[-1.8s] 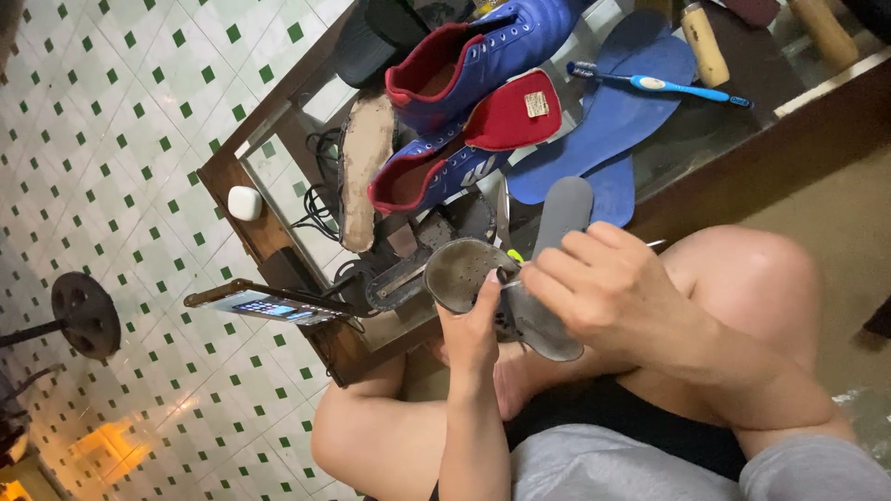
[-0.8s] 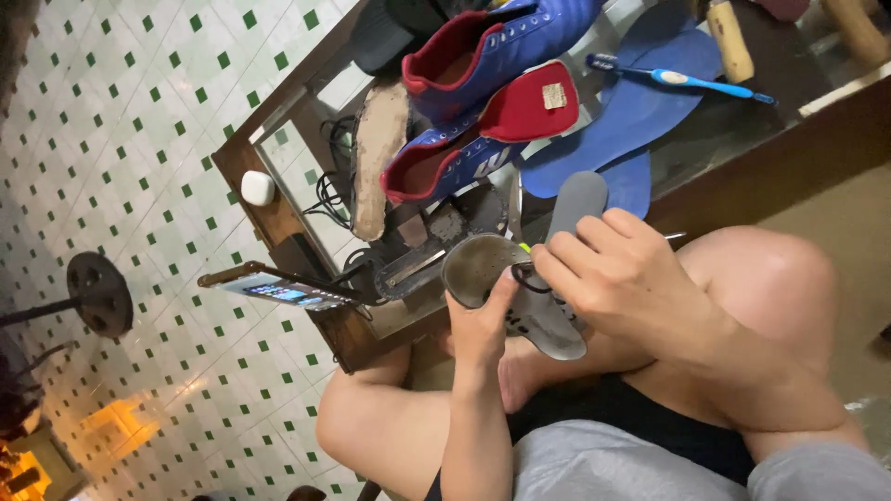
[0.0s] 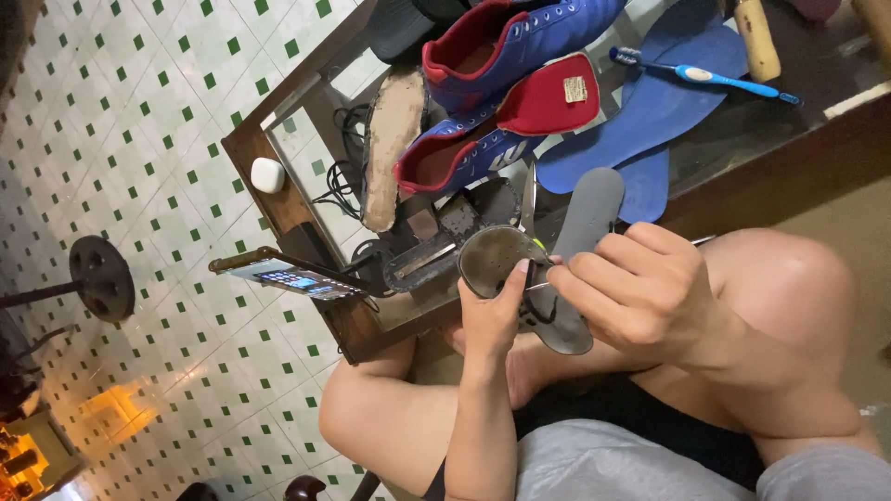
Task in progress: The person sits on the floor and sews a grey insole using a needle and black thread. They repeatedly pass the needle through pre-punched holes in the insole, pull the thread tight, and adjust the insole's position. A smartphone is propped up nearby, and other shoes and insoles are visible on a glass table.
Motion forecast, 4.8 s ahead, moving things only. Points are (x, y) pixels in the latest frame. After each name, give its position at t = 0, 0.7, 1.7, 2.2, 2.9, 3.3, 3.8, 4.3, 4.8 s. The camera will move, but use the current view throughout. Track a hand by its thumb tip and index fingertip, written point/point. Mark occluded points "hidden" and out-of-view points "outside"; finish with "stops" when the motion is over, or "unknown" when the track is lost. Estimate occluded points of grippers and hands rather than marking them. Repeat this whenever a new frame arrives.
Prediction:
grey perforated insole with stained heel: (523, 287) (524, 285) (502, 278) (499, 276) (510, 278) (514, 279) (529, 282) (534, 284) (522, 283)
slim metal tweezers: (606, 267) (612, 278) (666, 197) (643, 200) (627, 193) (719, 144) (763, 216) (664, 298) (584, 258)
black lace thread: (537, 309) (547, 318) (548, 238) (549, 240) (562, 238) (596, 205) (624, 240) (593, 284) (550, 284)
left hand: (522, 267)/(517, 252) (524, 267)/(522, 250) (491, 259)/(471, 241) (485, 271)/(475, 255) (498, 266)/(483, 260) (498, 260)/(485, 260) (527, 263)/(523, 256) (526, 270)/(527, 266) (521, 272)/(513, 258)
right hand: (566, 269)/(557, 267) (568, 293)/(569, 281) (626, 201)/(632, 206) (600, 190)/(605, 197) (604, 183)/(597, 187) (685, 141)/(681, 139) (703, 219)/(709, 214) (654, 321)/(641, 322) (551, 264)/(573, 275)

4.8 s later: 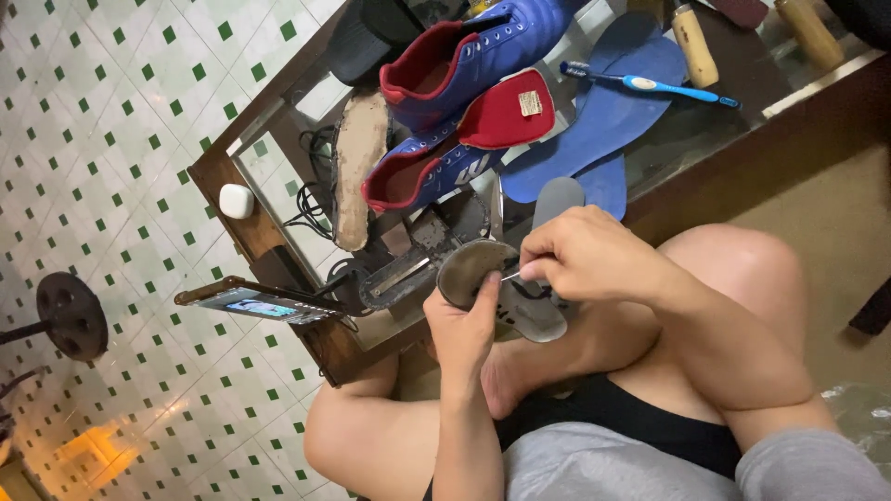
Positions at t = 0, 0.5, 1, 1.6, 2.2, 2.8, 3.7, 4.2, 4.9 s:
grey perforated insole with stained heel: (500, 288) (505, 286) (505, 286) (511, 319) (507, 318) (516, 319) (505, 315) (451, 319) (405, 326)
slim metal tweezers: (557, 260) (559, 258) (568, 254) (572, 266) (575, 256) (568, 256) (555, 250) (502, 291) (471, 288)
black lace thread: (526, 288) (532, 285) (527, 282) (526, 284) (524, 287) (521, 280) (509, 279) (438, 361) (410, 359)
left hand: (498, 278)/(490, 265) (500, 276)/(502, 272) (492, 283)/(503, 272) (518, 299)/(532, 308) (509, 299)/(530, 311) (523, 296)/(536, 298) (510, 302)/(518, 292) (429, 311)/(411, 322) (370, 330)/(334, 310)
right hand: (526, 268)/(547, 278) (531, 260)/(544, 278) (544, 259)/(555, 267) (536, 275)/(545, 278) (531, 276)/(556, 280) (534, 257)/(558, 268) (517, 260)/(532, 272) (468, 304)/(471, 313) (431, 309)/(433, 313)

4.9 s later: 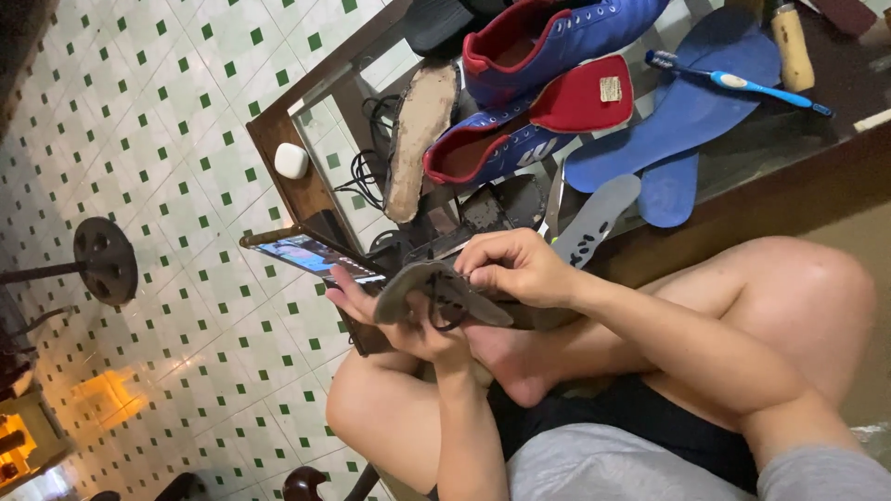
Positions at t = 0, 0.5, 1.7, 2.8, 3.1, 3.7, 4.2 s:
grey perforated insole with stained heel: (443, 288) (466, 296) (437, 276) (490, 276) (500, 274) (509, 262) (510, 275)
slim metal tweezers: (510, 262) (535, 259) (598, 187) (599, 189) (592, 211) (586, 239) (586, 244)
black lace thread: (444, 320) (487, 298) (448, 266) (465, 286) (507, 285) (509, 273) (512, 267)
left hand: (409, 286)/(376, 263) (425, 294)/(367, 279) (403, 279)/(349, 277) (440, 261)/(460, 263) (485, 266)/(475, 257) (491, 250)/(493, 237) (499, 258)/(501, 260)
right hand: (468, 277)/(469, 283) (496, 262)/(494, 272) (559, 189)/(566, 186) (558, 191)/(569, 192) (550, 183)/(562, 206) (547, 227)/(532, 232) (544, 241)/(530, 240)

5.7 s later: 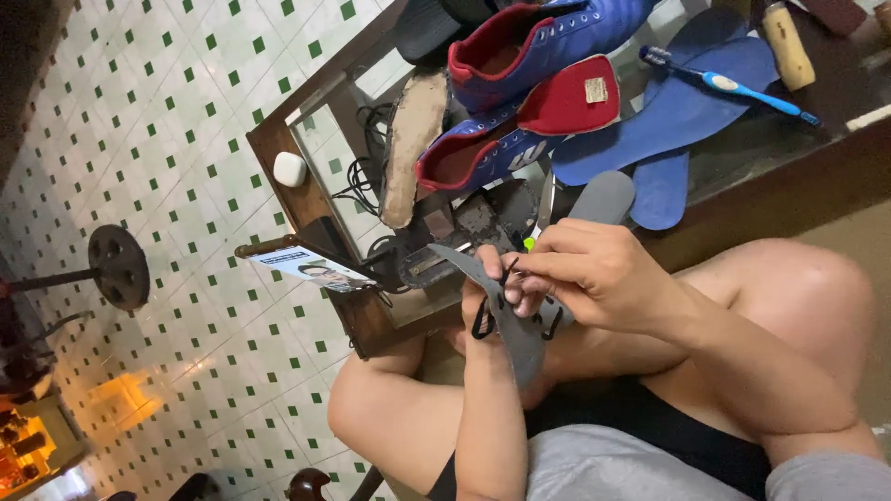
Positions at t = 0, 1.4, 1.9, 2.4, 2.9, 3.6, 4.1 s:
grey perforated insole with stained heel: (501, 309) (513, 306) (501, 305) (493, 307) (500, 303) (508, 307) (528, 304)
slim metal tweezers: (571, 274) (573, 265) (578, 256) (573, 267) (579, 266) (618, 212) (653, 173)
black lace thread: (493, 296) (511, 287) (495, 284) (503, 270) (511, 267) (545, 241) (572, 224)
left hand: (487, 290)/(489, 278) (480, 287)/(502, 288) (468, 296)/(487, 282) (465, 295)/(484, 277) (475, 291)/(497, 279) (488, 302)/(505, 298) (536, 305)/(529, 300)
right hand: (527, 276)/(508, 263) (521, 258)/(519, 276) (539, 258)/(524, 257) (531, 276)/(522, 268) (526, 272)/(528, 279) (564, 198)/(567, 213) (603, 158)/(606, 175)

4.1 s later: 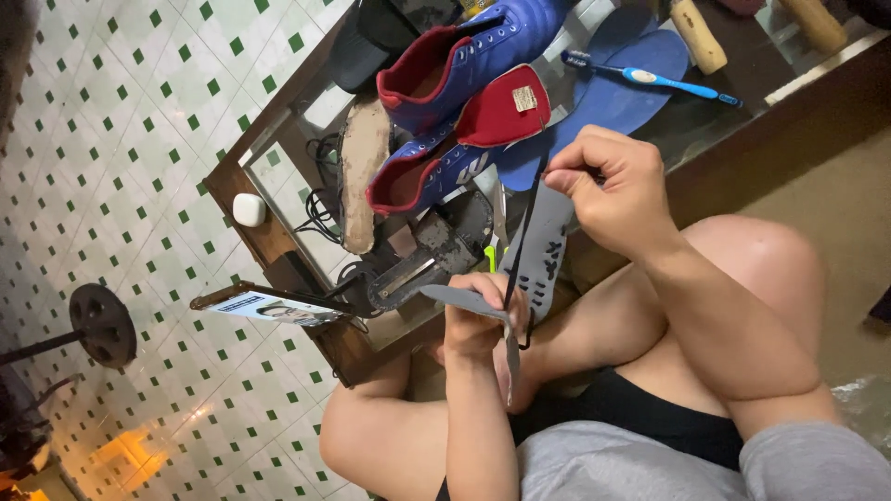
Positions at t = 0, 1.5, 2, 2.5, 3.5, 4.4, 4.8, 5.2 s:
grey perforated insole with stained heel: (494, 317) (505, 304) (498, 300) (488, 294) (492, 295) (496, 304) (497, 312) (497, 316)
slim metal tweezers: (592, 174) (615, 161) (631, 156) (610, 188) (590, 201) (567, 221) (561, 236) (561, 240)
black lace thread: (523, 234) (537, 213) (534, 228) (529, 236) (529, 239) (525, 274) (530, 299) (532, 304)
left hand: (502, 318)/(495, 314) (505, 292)/(498, 275) (493, 292)/(484, 274) (482, 284)/(472, 269) (487, 282)/(477, 264) (501, 297)/(479, 275) (497, 299)/(483, 279) (496, 295)/(486, 282)
right hand: (542, 166)/(548, 182) (570, 165)/(563, 174) (582, 161)/(578, 168) (592, 203)/(580, 205) (565, 198)/(567, 204) (539, 228)/(540, 253) (541, 251)/(543, 278) (536, 253)/(544, 279)

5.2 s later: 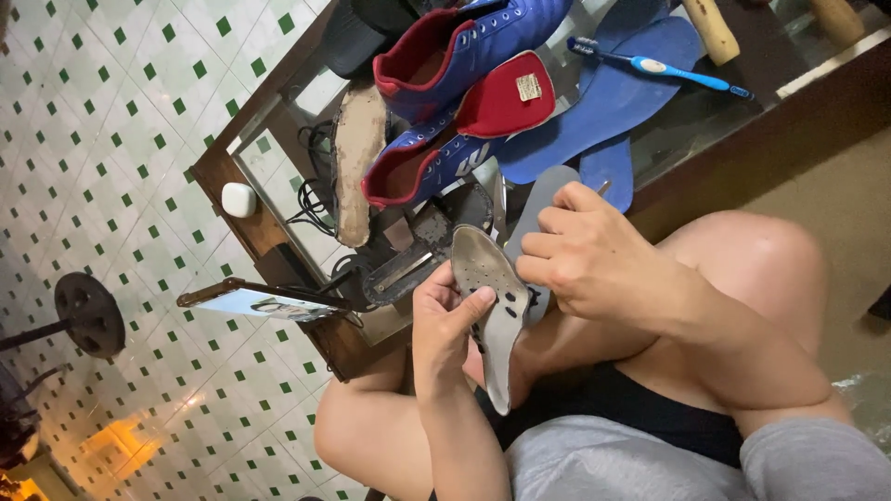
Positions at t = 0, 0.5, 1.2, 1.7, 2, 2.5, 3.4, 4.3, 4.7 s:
grey perforated insole with stained heel: (494, 308) (484, 307) (455, 308) (455, 311) (456, 312) (462, 313) (486, 275) (495, 226) (498, 236)
slim metal tweezers: (561, 231) (564, 234) (558, 247) (536, 277) (533, 278) (533, 278) (555, 203) (551, 171) (552, 168)
black lace thread: (530, 296) (519, 304) (501, 320) (489, 342) (488, 344) (490, 341) (480, 254) (489, 212) (494, 212)
left hand: (493, 287)/(483, 273) (482, 285)/(480, 275) (452, 282)/(471, 264) (452, 288)/(483, 267) (464, 285)/(486, 268) (493, 296)/(487, 279) (472, 255)/(470, 248) (485, 218)/(481, 219) (480, 216)/(486, 220)
right hand: (535, 245)/(543, 271) (534, 241)/(538, 272) (536, 246)/(533, 282) (493, 299)/(513, 305) (489, 302)/(514, 308) (495, 298)/(520, 308) (528, 209)/(535, 211) (493, 179)/(511, 185) (499, 170)/(514, 190)

